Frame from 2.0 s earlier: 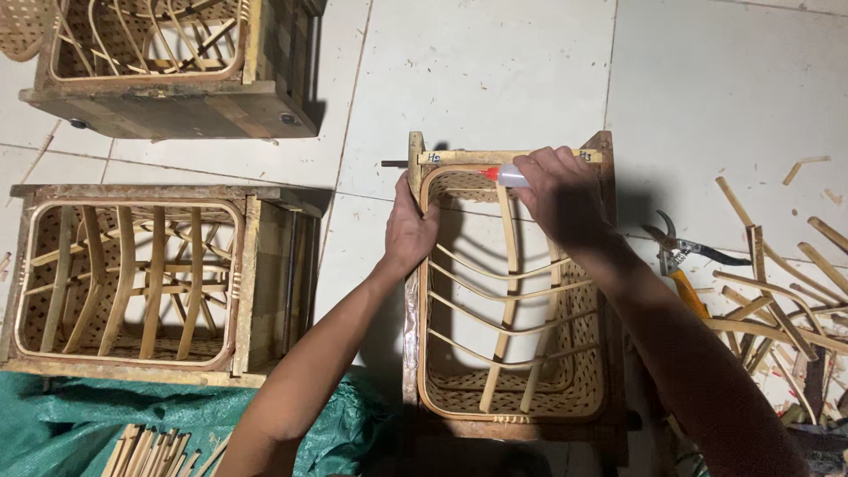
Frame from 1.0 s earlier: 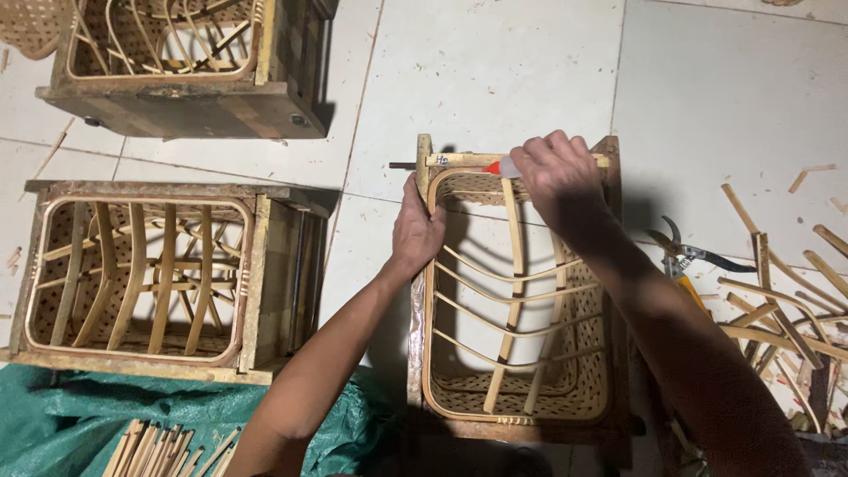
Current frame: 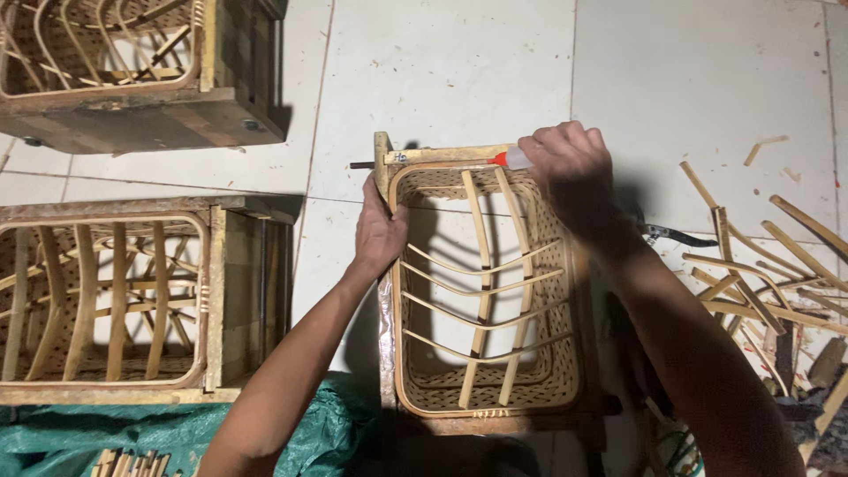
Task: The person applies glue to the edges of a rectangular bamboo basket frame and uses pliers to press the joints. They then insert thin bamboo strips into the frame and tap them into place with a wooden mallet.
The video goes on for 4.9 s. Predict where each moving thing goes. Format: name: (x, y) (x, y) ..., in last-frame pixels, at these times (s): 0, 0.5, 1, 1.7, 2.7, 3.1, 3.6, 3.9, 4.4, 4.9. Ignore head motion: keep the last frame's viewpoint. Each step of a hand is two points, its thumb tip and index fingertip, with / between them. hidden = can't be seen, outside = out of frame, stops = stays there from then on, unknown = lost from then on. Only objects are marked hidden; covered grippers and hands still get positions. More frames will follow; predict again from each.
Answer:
small glue bottle with red nozzle: (518, 158) (539, 153) (566, 157) (618, 216) (575, 245) (570, 236) (582, 282) (576, 280) (580, 332) (575, 345)
left hand: (400, 207)/(375, 167) (398, 206)/(374, 167) (401, 205)/(377, 169) (397, 206)/(374, 172) (399, 216)/(376, 193) (399, 215)/(377, 193) (400, 215)/(376, 191) (400, 217)/(378, 193) (400, 218)/(377, 191) (396, 220)/(368, 194)
right hand: (533, 151)/(524, 142) (554, 149)/(548, 142) (578, 147)/(576, 141) (601, 226)/(610, 216) (567, 241)/(578, 265) (565, 231)/(574, 252) (582, 277)/(576, 285) (573, 277)/(575, 294) (578, 332)/(579, 344) (574, 344)/(578, 361)

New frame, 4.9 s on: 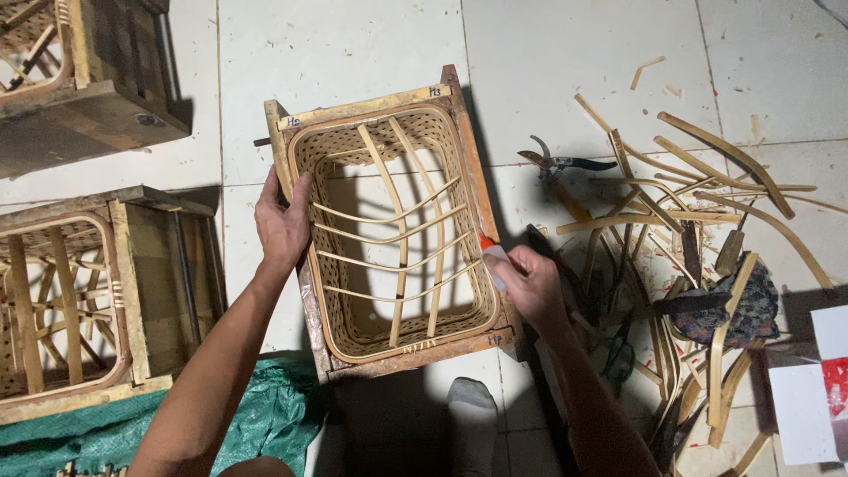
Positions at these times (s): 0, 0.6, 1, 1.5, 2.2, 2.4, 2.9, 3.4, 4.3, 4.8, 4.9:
small glue bottle with red nozzle: (496, 262) (504, 302) (517, 339) (528, 366) (508, 333) (507, 332) (485, 335) (467, 337) (424, 347) (411, 351) (402, 352)
left hand: (306, 177)/(279, 161) (315, 220)/(274, 203) (335, 287)/(288, 261) (340, 307)/(294, 253) (338, 359)/(306, 312) (337, 358)/(304, 312) (339, 355)/(303, 311) (340, 362)/(303, 314) stops
right hand: (493, 261)/(501, 277) (501, 301)/(510, 318) (509, 338)/(523, 357) (521, 379)/(525, 365) (520, 351)/(513, 318) (521, 350)/(514, 318) (490, 359)/(491, 323) (481, 358)/(474, 324) (434, 361)/(428, 333) (422, 367)/(415, 338) (412, 366)/(405, 339)

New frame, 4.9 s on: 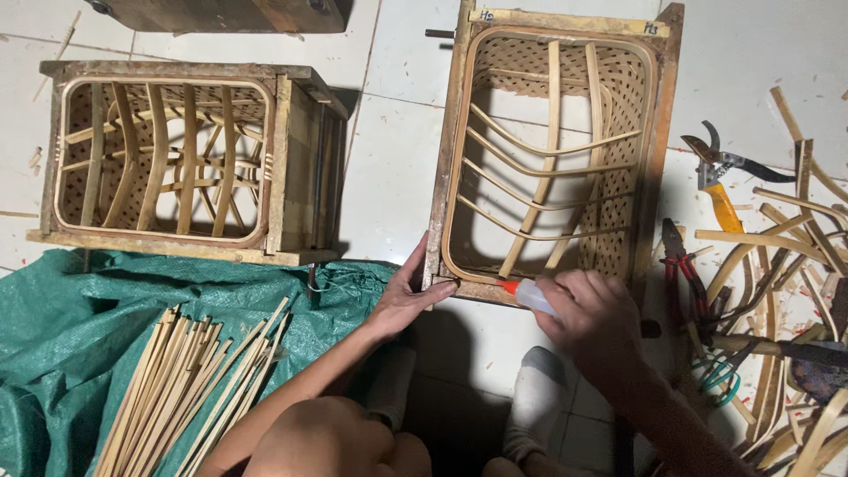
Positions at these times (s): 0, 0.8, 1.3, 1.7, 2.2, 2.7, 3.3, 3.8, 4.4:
small glue bottle with red nozzle: (533, 295) (522, 296) (482, 201) (464, 194) (472, 144) (475, 136) (495, 65) (493, 59) (490, 19)
left hand: (451, 288)/(428, 231) (448, 289)/(430, 235) (440, 273)/(432, 234) (441, 269)/(434, 232) (439, 271)/(434, 231) (440, 272)/(434, 232) (440, 273)/(432, 229) (442, 275)/(433, 231) (441, 281)/(431, 235)
right hand: (537, 312)/(543, 283) (526, 306)/(534, 286) (498, 193)/(475, 178) (477, 190)/(458, 176) (490, 140)/(469, 123) (488, 133)/(470, 116) (522, 67)/(491, 45) (521, 62)/(488, 40) (518, 19)/outside

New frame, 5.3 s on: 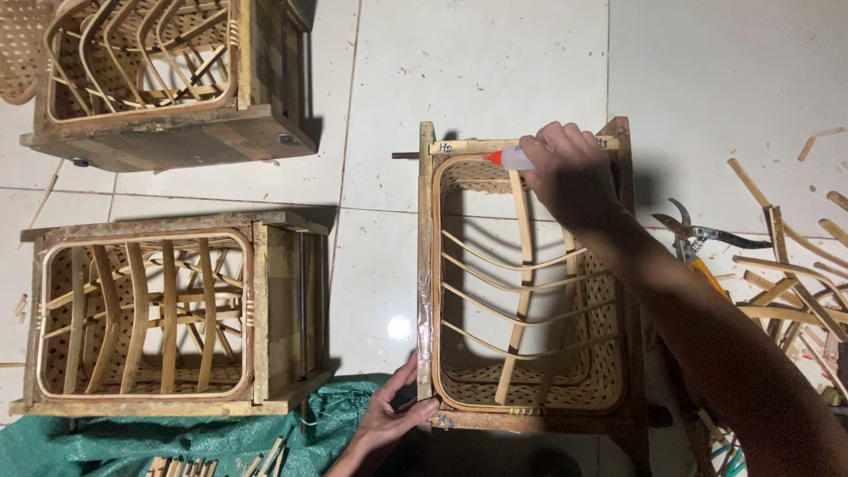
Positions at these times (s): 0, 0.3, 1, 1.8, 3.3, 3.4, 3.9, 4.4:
small glue bottle with red nozzle: (517, 159) (508, 158) (532, 154) (585, 155) (639, 231) (638, 233) (640, 231) (637, 272)
left hand: (432, 408)/(415, 354) (432, 407)/(415, 354) (430, 403)/(414, 353) (427, 403)/(408, 353) (417, 397)/(401, 353) (419, 396)/(399, 353) (421, 401)/(401, 358) (425, 401)/(407, 355)
right hand: (527, 173)/(527, 146) (522, 166)/(516, 143) (548, 162)/(543, 146) (608, 156)/(598, 143) (638, 231)/(640, 251) (642, 231)/(642, 251) (639, 225)/(632, 243) (641, 265)/(630, 282)

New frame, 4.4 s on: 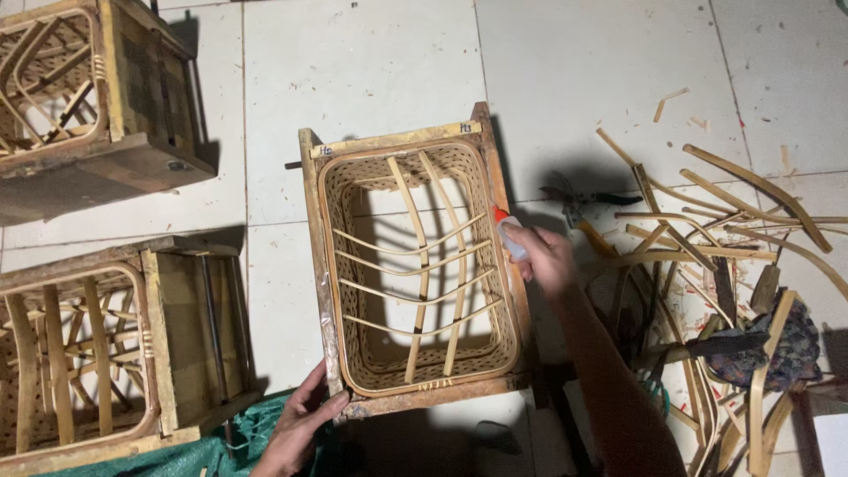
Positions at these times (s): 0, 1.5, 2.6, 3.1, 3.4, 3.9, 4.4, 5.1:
small glue bottle with red nozzle: (511, 235) (524, 340) (537, 396) (524, 382) (508, 383) (486, 384) (467, 387) (443, 393)
left hand: (345, 395)/(329, 358) (341, 401)/(331, 359) (361, 412)/(321, 361) (360, 411)/(324, 359) (360, 410)/(324, 358) (356, 413)/(319, 359) (349, 408)/(326, 361) (349, 410)/(326, 362)
right hand: (512, 227)/(510, 245) (521, 338)/(533, 365) (542, 412)/(547, 379) (538, 400)/(530, 370) (523, 404)/(514, 372) (499, 407)/(491, 374) (485, 411)/(474, 376) (460, 411)/(448, 377)

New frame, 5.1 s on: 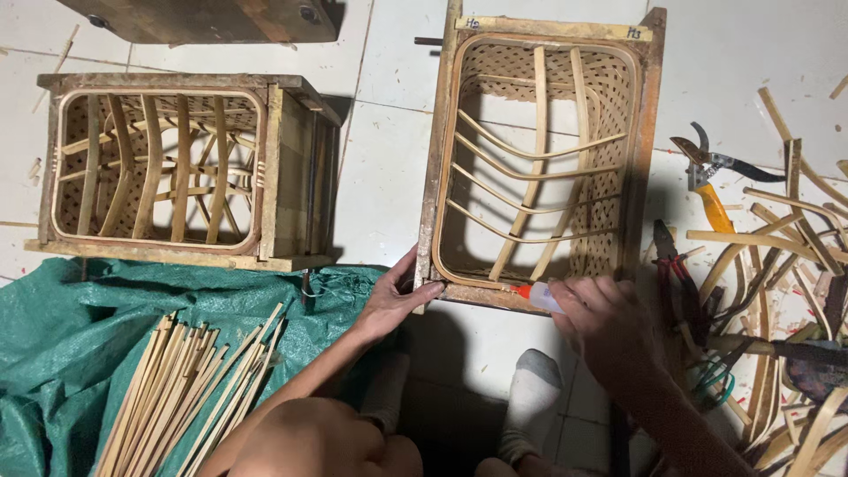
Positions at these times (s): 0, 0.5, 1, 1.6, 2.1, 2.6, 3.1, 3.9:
small glue bottle with red nozzle: (545, 297) (545, 280) (459, 199) (466, 150) (461, 141) (493, 63) (480, 55) (483, 47)
left hand: (437, 287)/(420, 241) (431, 275)/(422, 240) (424, 270)/(421, 235) (425, 270)/(423, 232) (429, 269)/(427, 232) (426, 276)/(425, 239) (427, 285)/(423, 247) (428, 286)/(424, 248)
right hand: (556, 319)/(556, 283) (552, 295)/(551, 264) (478, 191)/(455, 177) (481, 143)/(459, 129) (477, 134)/(457, 120) (511, 53)/(489, 40) (501, 37)/(476, 30) (496, 36)/(484, 25)

